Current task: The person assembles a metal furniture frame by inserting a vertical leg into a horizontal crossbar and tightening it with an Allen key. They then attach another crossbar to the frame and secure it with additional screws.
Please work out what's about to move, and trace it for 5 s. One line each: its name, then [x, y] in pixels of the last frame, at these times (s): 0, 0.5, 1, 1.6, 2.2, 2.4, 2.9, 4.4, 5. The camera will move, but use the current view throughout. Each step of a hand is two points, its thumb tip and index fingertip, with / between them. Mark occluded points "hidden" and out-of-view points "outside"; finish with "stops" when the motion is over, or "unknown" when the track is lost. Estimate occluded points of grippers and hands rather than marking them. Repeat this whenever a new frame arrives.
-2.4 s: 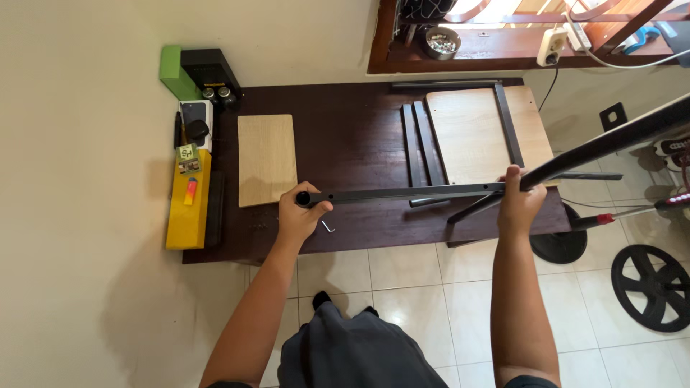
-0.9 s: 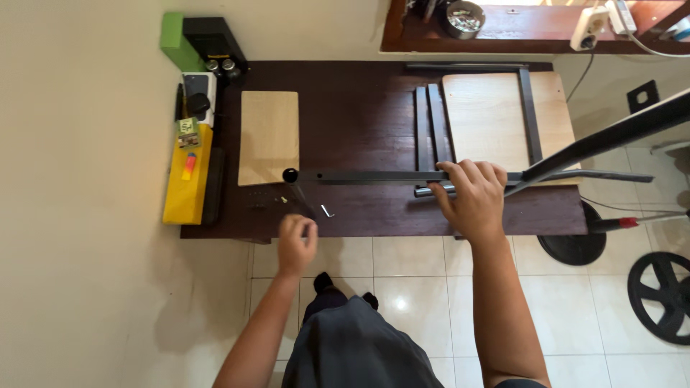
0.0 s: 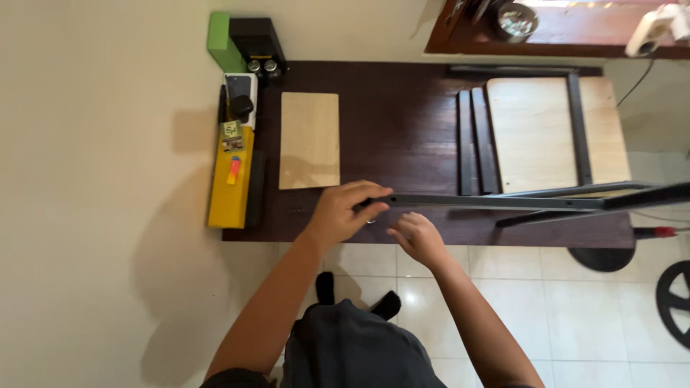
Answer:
black metal side frame with tube legs: [517, 203] [491, 198] [497, 204] [497, 203] [499, 207] [502, 205] [497, 204] [495, 197] [491, 192]
silver Allen key: [371, 222] [388, 224] [403, 225] [487, 244] [451, 231] [457, 229] stops
black metal crossbar: [466, 142] [466, 142] [466, 142] [466, 142] [466, 142] [466, 142] [466, 142] [465, 134] [452, 205]
left hand: [385, 207]/[386, 191] [382, 215]/[382, 196] [379, 216]/[380, 198] [375, 201]/[374, 192] [372, 204]/[377, 200] [375, 203]/[379, 198] [377, 200]/[371, 188] [472, 191]/[461, 190] [434, 259]/[438, 251]
right hand: [391, 233]/[396, 231] [362, 215]/[366, 210] [406, 230]/[406, 229] [494, 242]/[491, 236] [453, 231]/[456, 230] [465, 222]/[469, 220] [493, 207]/[516, 184] [491, 208]/[512, 187] [494, 203]/[516, 185]

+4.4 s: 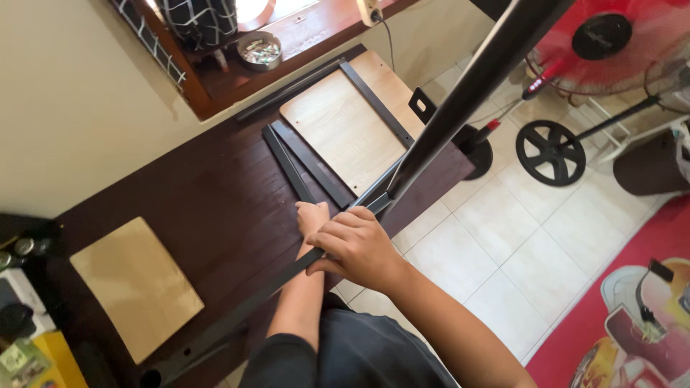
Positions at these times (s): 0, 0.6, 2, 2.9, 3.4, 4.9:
black metal side frame with tube legs: [304, 262] [298, 259] [303, 247] [271, 284] [269, 286] [254, 280]
black metal crossbar: [289, 167] [300, 255] [37, 252] [133, 219] [155, 227] [117, 188]
left hand: [329, 211]/[321, 216] [317, 321]/[318, 308] [101, 322]/[102, 315] [147, 273]/[152, 269] [150, 263]/[161, 264] [133, 307]/[137, 272]
right hand: [308, 273]/[312, 243] [308, 266]/[314, 238] [224, 315]/[245, 279] [179, 368]/[138, 299] [182, 363]/[141, 291] [173, 346]/[159, 302]

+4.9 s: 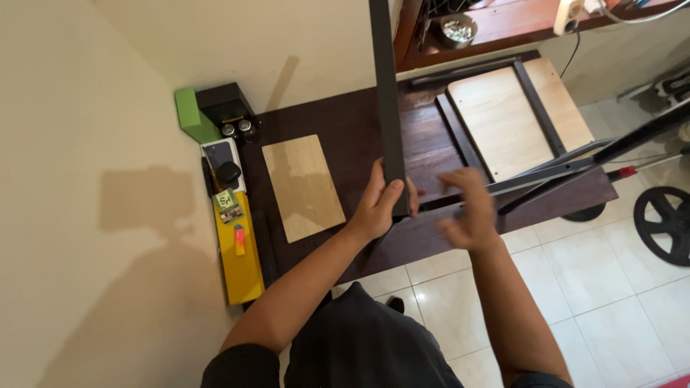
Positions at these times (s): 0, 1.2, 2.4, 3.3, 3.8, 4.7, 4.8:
black metal side frame with tube legs: [512, 183] [492, 174] [516, 185] [517, 192] [520, 193] [527, 192] [528, 194]
black metal crossbar: [387, 97] [386, 104] [379, 103] [353, 119] [365, 124] [367, 129] [366, 135]
small black screw: hidden hidden [425, 241] [437, 225] [429, 251] [414, 245] [415, 241]
left hand: [399, 180]/[404, 157] [402, 188]/[403, 162] [397, 186]/[401, 164] [379, 186]/[375, 159] [381, 190]/[382, 164] [389, 188]/[385, 162] [388, 189]/[384, 164]
right hand: [436, 212]/[443, 175] [350, 243]/[354, 236] [423, 241]/[429, 244] [444, 224]/[440, 221] [433, 249]/[436, 230] [417, 265]/[414, 253] [421, 258]/[416, 249]

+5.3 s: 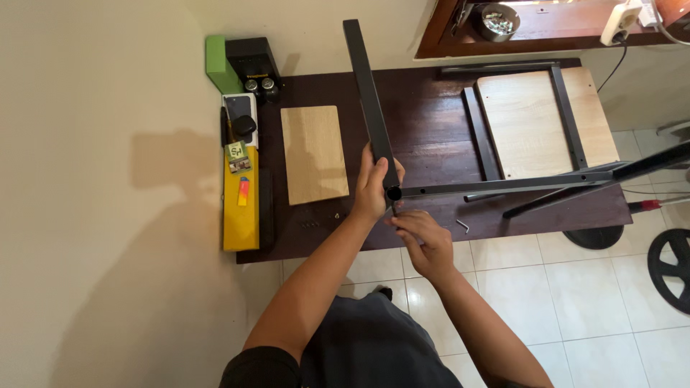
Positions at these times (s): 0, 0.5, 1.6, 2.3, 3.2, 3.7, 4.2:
right hand: [397, 229]/[394, 219] [401, 225]/[398, 215] [395, 215]/[399, 209] [392, 211]/[396, 209] [390, 209]/[395, 208] stops

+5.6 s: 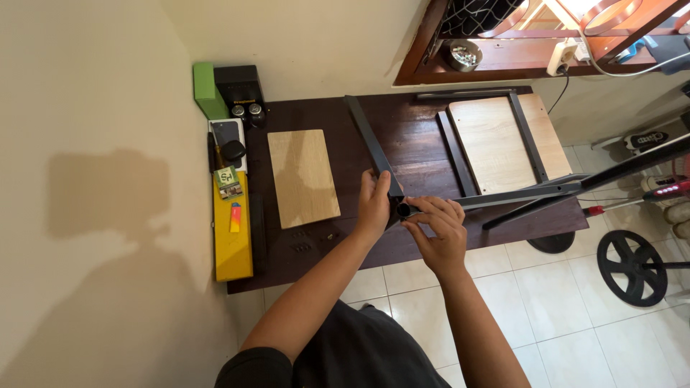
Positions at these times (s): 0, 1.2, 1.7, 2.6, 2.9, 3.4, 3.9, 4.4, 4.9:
black metal side frame with tube legs: [505, 197] [507, 198] [511, 198] [519, 194] [522, 194] [515, 194] [511, 196] stops
silver Allen key: [470, 234] [470, 234] [470, 234] [453, 237] [445, 235] [422, 242] [411, 232] [410, 233] [406, 236]
black metal crossbar: [373, 147] [373, 122] [378, 126] stops
left hand: [385, 172]/[387, 170] [390, 181]/[387, 157] [389, 183]/[391, 160] [392, 184]/[386, 160] stops
right hand: [402, 221]/[409, 222] [403, 223]/[410, 222] [406, 233]/[414, 226] [453, 237]/[456, 238] [439, 236]/[442, 235] [421, 251]/[423, 245] [410, 240]/[413, 236] [406, 240]/[413, 243] [410, 240]/[407, 242]

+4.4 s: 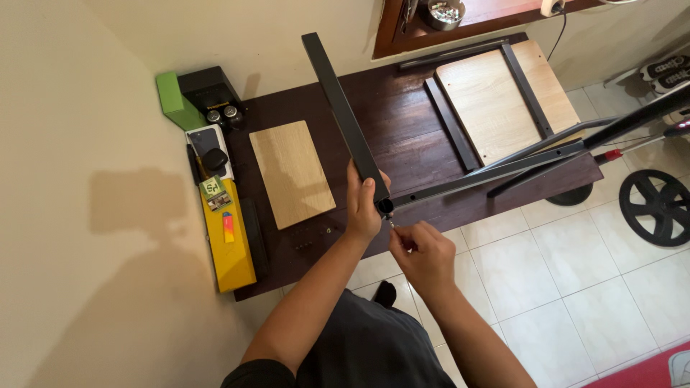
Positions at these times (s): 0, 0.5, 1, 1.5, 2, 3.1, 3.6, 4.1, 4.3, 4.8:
right hand: [391, 232]/[399, 234] [398, 230]/[395, 231] [397, 232]/[393, 226] [393, 240]/[390, 224] [394, 238]/[393, 226] [396, 228]/[390, 241] [388, 240]/[391, 234] [405, 227]/[398, 233] [393, 234]/[394, 236] [386, 239]/[394, 241]

